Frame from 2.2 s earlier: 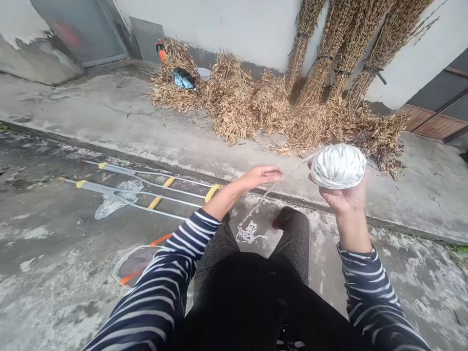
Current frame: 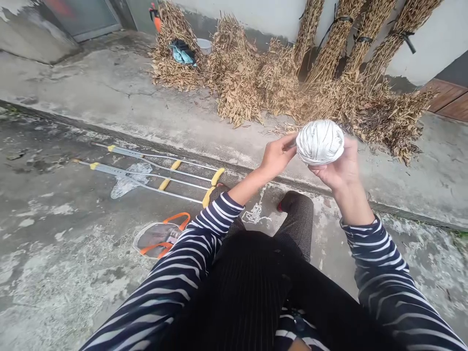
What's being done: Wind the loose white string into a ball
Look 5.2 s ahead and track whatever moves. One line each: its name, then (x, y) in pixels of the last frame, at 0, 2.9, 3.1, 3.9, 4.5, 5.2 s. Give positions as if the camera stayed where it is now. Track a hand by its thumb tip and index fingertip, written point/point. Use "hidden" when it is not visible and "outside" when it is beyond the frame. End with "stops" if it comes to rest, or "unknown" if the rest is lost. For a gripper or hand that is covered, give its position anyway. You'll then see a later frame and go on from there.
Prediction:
ball of white string: (320, 142) (384, 87) (347, 116) (316, 173) (309, 186) (280, 187)
loose white string: (256, 210) hidden (260, 181) (261, 192) (263, 187) (253, 187)
right hand: (336, 136)/(317, 126) (422, 70)/(386, 76) (373, 115)/(347, 101) (327, 166)/(307, 155) (319, 184)/(299, 168) (286, 202)/(272, 173)

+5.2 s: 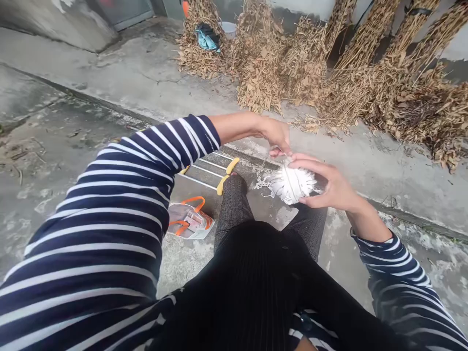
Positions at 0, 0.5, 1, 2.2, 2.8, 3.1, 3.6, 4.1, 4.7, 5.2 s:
ball of white string: (294, 183) (341, 130) (331, 137) (346, 135) (339, 117) (305, 136) (305, 145) (309, 148) (310, 147) (315, 144)
loose white string: (265, 179) (267, 184) (265, 185) (266, 186) (268, 183) (266, 185) (270, 186) stops
left hand: (285, 143)/(282, 136) (299, 129)/(306, 117) (306, 136)/(312, 138) (298, 129)/(300, 132) (288, 160)/(290, 163) (294, 156)/(295, 160) (297, 156)/(299, 160) (290, 166)/(283, 175) (297, 171)/(298, 164) (296, 171)/(296, 176)
right hand: (298, 200)/(287, 167) (359, 140)/(343, 109) (346, 140)/(330, 127) (360, 137)/(348, 128) (333, 126)/(349, 99) (296, 146)/(306, 124) (292, 154)/(303, 132) (302, 161)/(301, 141) (303, 157)/(304, 137) (313, 156)/(305, 135)

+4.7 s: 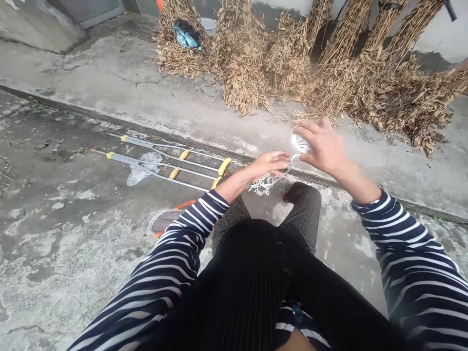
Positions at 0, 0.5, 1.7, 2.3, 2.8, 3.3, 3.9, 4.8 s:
ball of white string: (301, 141) (304, 138) (289, 179) (327, 176) (338, 188) (328, 186) (322, 192) (328, 185)
loose white string: (265, 183) (265, 186) (256, 185) (255, 180) (268, 176) (267, 189) (269, 178) (273, 183)
left hand: (289, 166)/(290, 159) (289, 166)/(289, 171) (271, 163)/(274, 159) (258, 142)/(255, 144) (277, 152)/(274, 156) (309, 176)/(312, 170) (297, 162)/(281, 172) (291, 170)/(285, 177)
right hand: (294, 151)/(294, 131) (303, 149)/(295, 130) (295, 183)/(284, 167) (341, 176)/(325, 157) (365, 195)/(323, 161) (348, 186)/(315, 161) (344, 199)/(324, 173) (349, 186)/(331, 164)

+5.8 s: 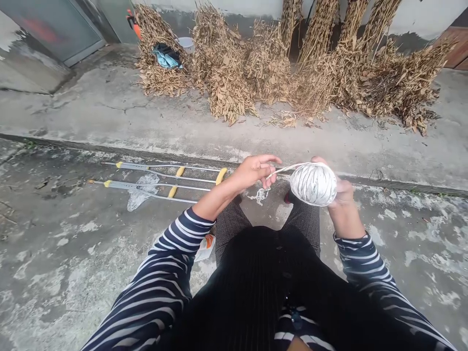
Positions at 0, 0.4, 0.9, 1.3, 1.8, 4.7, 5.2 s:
ball of white string: (314, 183) (314, 182) (308, 185) (307, 182) (304, 182) hidden hidden
loose white string: (261, 193) (263, 190) (267, 183) (266, 187) (264, 187) (255, 175) (251, 144)
left hand: (279, 170)/(282, 170) (279, 164)/(276, 172) (275, 147)/(275, 153) (275, 164)/(271, 170) (271, 157)/(267, 162) (254, 158)/(252, 159) (250, 109)/(253, 115)
right hand: (332, 185)/(313, 163) (331, 180)/(309, 161) (321, 187)/(300, 165) (316, 190)/(301, 160) (311, 195)/(299, 166) unknown

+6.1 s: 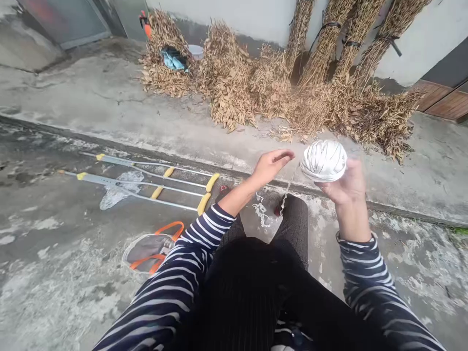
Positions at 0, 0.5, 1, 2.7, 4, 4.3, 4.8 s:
ball of white string: (323, 161) (315, 190) (303, 206) (286, 204) hidden (363, 188) (338, 178)
loose white string: (263, 209) (261, 215) (263, 211) (260, 208) (314, 119) (278, 180) (246, 197)
left hand: (288, 160)/(292, 158) (283, 181)/(282, 189) (283, 193)/(277, 199) (272, 182)/(271, 183) (274, 65)/(286, 78) (271, 176)/(267, 179) (262, 170)/(262, 168)
right hand: (339, 161)/(326, 144) (326, 189)/(317, 173) (319, 212)/(307, 191) (292, 218)/(289, 185) unknown

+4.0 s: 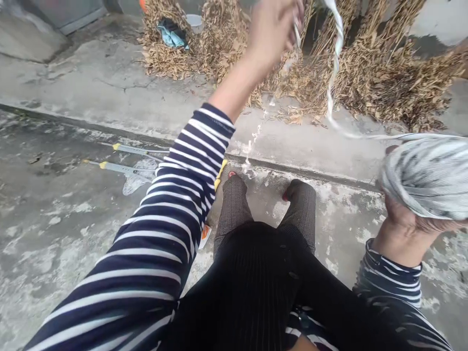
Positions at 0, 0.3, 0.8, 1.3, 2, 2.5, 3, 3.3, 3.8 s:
ball of white string: hidden (389, 176) (357, 164) (313, 174) (307, 186) (312, 188) (317, 183) (310, 186) (308, 185)
loose white string: (331, 93) (287, 166) (254, 183) (261, 204) (261, 195) (262, 195) (261, 197) (262, 194) (260, 192)
left hand: (283, 23)/(299, 40) (280, 162)/(276, 165) (270, 155)/(271, 153) (307, 173)/(309, 165) (291, 149)/(292, 151) (293, 159)/(287, 166) (294, 171)/(290, 174) (295, 145)/(289, 158) (291, 147)/(281, 157)

